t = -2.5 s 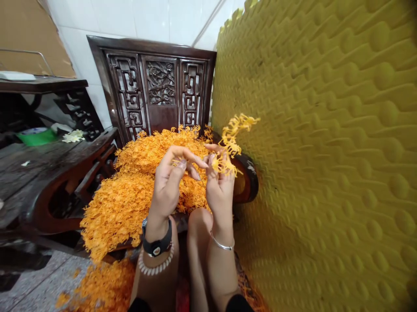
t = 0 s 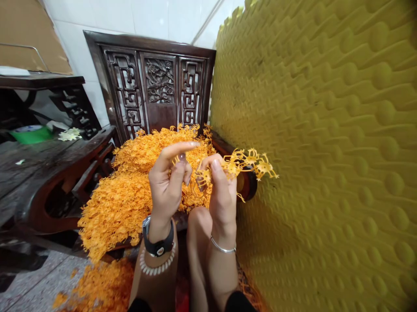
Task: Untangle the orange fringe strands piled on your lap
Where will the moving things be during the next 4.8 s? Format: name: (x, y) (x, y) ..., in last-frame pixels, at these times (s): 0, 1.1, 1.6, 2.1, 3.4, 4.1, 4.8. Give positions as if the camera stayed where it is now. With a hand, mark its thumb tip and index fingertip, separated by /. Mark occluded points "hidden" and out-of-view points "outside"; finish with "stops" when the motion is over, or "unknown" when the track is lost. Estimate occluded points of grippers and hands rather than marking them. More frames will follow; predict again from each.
small orange fringe sprig: (240, 165) (243, 161) (263, 165) (230, 157) (200, 179) (233, 146) (222, 154)
left hand: (183, 157)/(192, 148) (211, 169)/(198, 189) (146, 152)/(149, 171) (185, 155)/(184, 154) (175, 170)/(174, 194) (178, 155)/(193, 155) (180, 150)/(183, 168)
right hand: (215, 161)/(204, 172) (222, 158)/(216, 181) (262, 158)/(240, 182) (202, 161)/(198, 172) (219, 172)/(224, 194) (235, 159)/(228, 188) (231, 177)/(233, 200)

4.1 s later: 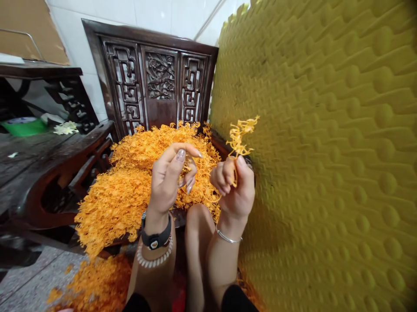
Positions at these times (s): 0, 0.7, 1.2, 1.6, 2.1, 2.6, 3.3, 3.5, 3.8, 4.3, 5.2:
small orange fringe sprig: (238, 144) (226, 151) (216, 143) (195, 159) (184, 169) (169, 172) (158, 175) (163, 170) (174, 167) (169, 172) (203, 164)
left hand: (183, 151)/(198, 151) (184, 146)/(186, 164) (170, 146)/(175, 149) (179, 152)/(180, 161) (168, 151)/(172, 168) (159, 142)/(157, 168) (138, 136)/(143, 157) (147, 135)/(152, 158) (154, 136)/(168, 154) (160, 140)/(158, 163) (89, 156)/(97, 167)
right hand: (239, 156)/(231, 185) (236, 174)/(236, 197) (214, 162)/(220, 190) (196, 170)/(211, 191) (182, 182)/(202, 201) (170, 185)/(193, 205) (159, 188)/(181, 205) (166, 178)/(185, 196) (177, 167)/(191, 185) (176, 169)/(192, 189) (204, 152)/(208, 176)

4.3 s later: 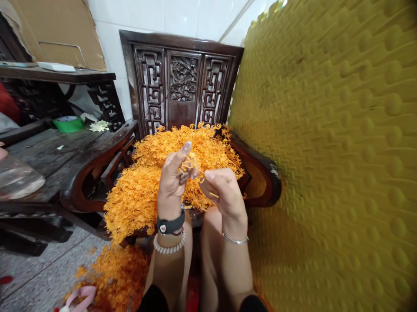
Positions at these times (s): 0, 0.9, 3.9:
small orange fringe sprig: (197, 173) (231, 168) hidden
left hand: (190, 143)/(187, 165) (121, 153)/(127, 163) (173, 208)/(174, 199)
right hand: (206, 171)/(220, 193) (234, 156)/(236, 182) (149, 290)/(146, 253)

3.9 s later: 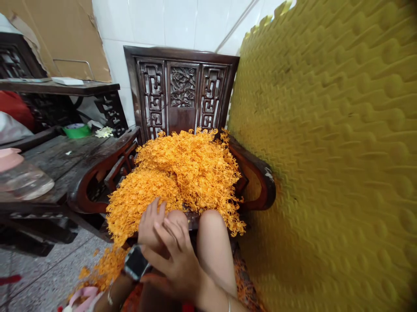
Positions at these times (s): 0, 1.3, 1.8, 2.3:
large tangled orange fringe pile: (197, 169) (195, 162) stops
right hand: (144, 285)/(141, 250) (217, 157)/(214, 163) (229, 162)/(231, 171) (223, 171)/(227, 167)

